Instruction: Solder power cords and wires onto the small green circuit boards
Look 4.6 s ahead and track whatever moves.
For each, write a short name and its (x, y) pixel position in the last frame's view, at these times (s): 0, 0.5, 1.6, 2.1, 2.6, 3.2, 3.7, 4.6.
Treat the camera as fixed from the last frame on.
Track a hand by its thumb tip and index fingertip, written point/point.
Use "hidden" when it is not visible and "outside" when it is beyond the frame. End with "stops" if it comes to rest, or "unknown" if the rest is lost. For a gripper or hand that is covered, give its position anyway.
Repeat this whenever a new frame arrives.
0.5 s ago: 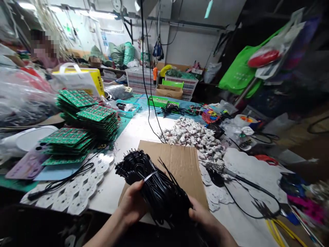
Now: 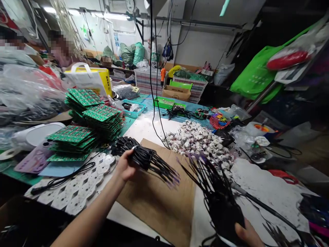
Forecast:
bundle of black power cords: (141, 156) (133, 154) (127, 126) (150, 124) stops
bundle of black power cords: (224, 209) (205, 215) (203, 210) (205, 210) (209, 210) (142, 166) (134, 129) (144, 137)
white bundle tie: (134, 148) hidden hidden hidden (146, 123) stops
white bundle tie: (226, 241) hidden (206, 224) (208, 227) (211, 231) hidden hidden hidden
left hand: (135, 150)/(139, 146) (131, 144)/(129, 144) (142, 122)/(135, 123) (151, 115)/(152, 119) (151, 153)/(145, 154) (154, 178)/(152, 164) (148, 127)/(144, 118) (152, 137)/(154, 127)
right hand: (231, 217)/(214, 199) (211, 221)/(194, 205) (207, 204)/(201, 200) unknown

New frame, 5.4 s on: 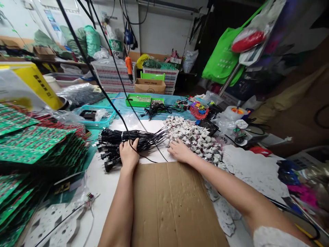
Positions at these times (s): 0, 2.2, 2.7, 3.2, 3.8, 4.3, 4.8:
bundle of black power cords: hidden hidden hidden outside (157, 215) (147, 190) (151, 194)
yellow-handled cutters: (286, 229) (286, 229) (286, 229) (290, 232) (296, 236) (284, 226) (231, 176)

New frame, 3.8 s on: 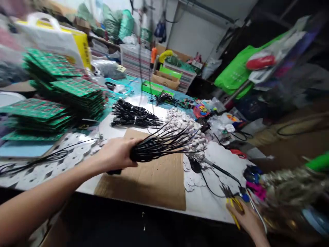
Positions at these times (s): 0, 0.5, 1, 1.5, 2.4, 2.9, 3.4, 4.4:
yellow-handled cutters: (234, 206) (229, 199) (202, 155) (178, 116) (153, 110) (142, 107) (139, 108) (141, 100)
left hand: (133, 162)/(140, 145) (138, 149)/(146, 140) unknown
right hand: (228, 200)/(231, 199) (224, 197)/(230, 191) unknown

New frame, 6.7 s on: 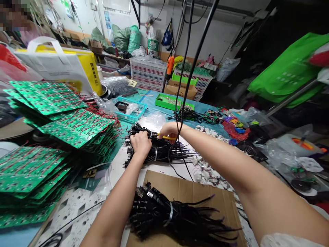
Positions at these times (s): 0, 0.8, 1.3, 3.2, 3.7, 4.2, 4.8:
yellow-handled cutters: hidden (165, 137) (161, 136) hidden (162, 138) (167, 146) (174, 156)
left hand: (148, 138)/(148, 135) (148, 138)/(147, 134) (149, 136)/(147, 135) (147, 137)/(146, 140) (147, 137)/(146, 139) (147, 135)/(146, 137) (153, 158)/(151, 160)

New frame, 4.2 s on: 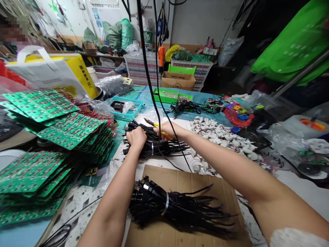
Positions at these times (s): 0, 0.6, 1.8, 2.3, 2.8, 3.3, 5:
yellow-handled cutters: (163, 141) (169, 150) hidden (166, 149) (163, 151) (166, 153) (165, 149)
left hand: (143, 132)/(143, 134) (149, 154)/(149, 156) (144, 136)/(143, 137) (139, 132)/(133, 136) (151, 150)/(148, 151) (151, 149)/(150, 150) (152, 149)/(151, 150)

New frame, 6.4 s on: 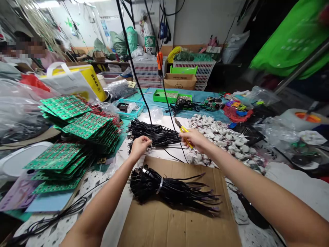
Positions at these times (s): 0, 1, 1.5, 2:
yellow-handled cutters: (184, 132) (196, 200) (178, 200) (180, 194)
left hand: (152, 139)/(150, 142) (118, 158)/(118, 156) (159, 192)/(159, 191) (160, 186)/(159, 185)
right hand: (175, 133)/(181, 134) (188, 207)/(187, 196) (178, 210)/(180, 198) (178, 200)/(185, 205)

